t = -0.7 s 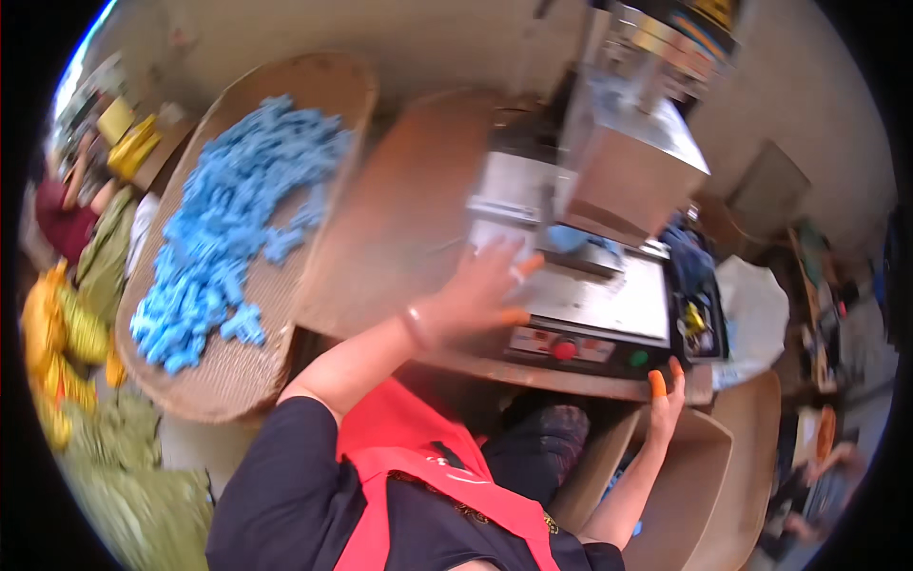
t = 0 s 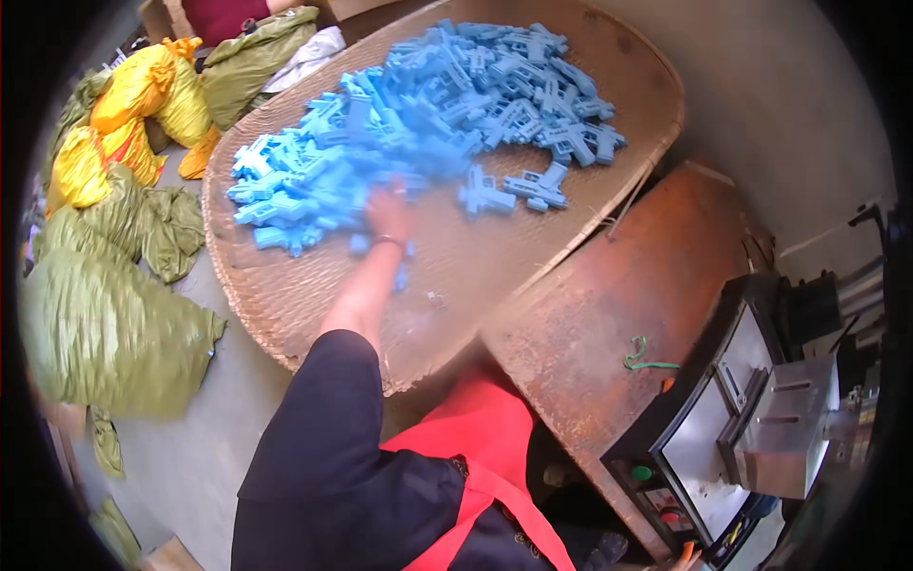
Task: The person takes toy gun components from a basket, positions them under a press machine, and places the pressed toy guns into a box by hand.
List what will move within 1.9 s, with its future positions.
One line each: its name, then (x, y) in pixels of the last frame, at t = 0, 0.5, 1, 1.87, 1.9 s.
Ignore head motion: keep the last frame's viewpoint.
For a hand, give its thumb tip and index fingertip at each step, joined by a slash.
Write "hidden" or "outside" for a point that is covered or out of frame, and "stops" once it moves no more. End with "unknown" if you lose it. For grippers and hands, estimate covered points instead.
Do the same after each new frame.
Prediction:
blue plastic toy gun: (738, 420) (738, 420) (734, 548) hidden hidden
blue plastic toy gun: (392, 181) (729, 426) (749, 422) hidden hidden
left hand: (404, 207)/(394, 178) (678, 410)/(714, 410) (715, 434)/(737, 425) (637, 359)/(659, 334) (614, 300)/(627, 281)
right hand: (696, 539)/(702, 542) (735, 496)/(751, 484) (729, 565)/(743, 564) (679, 544)/(692, 542) (677, 547)/(690, 546)

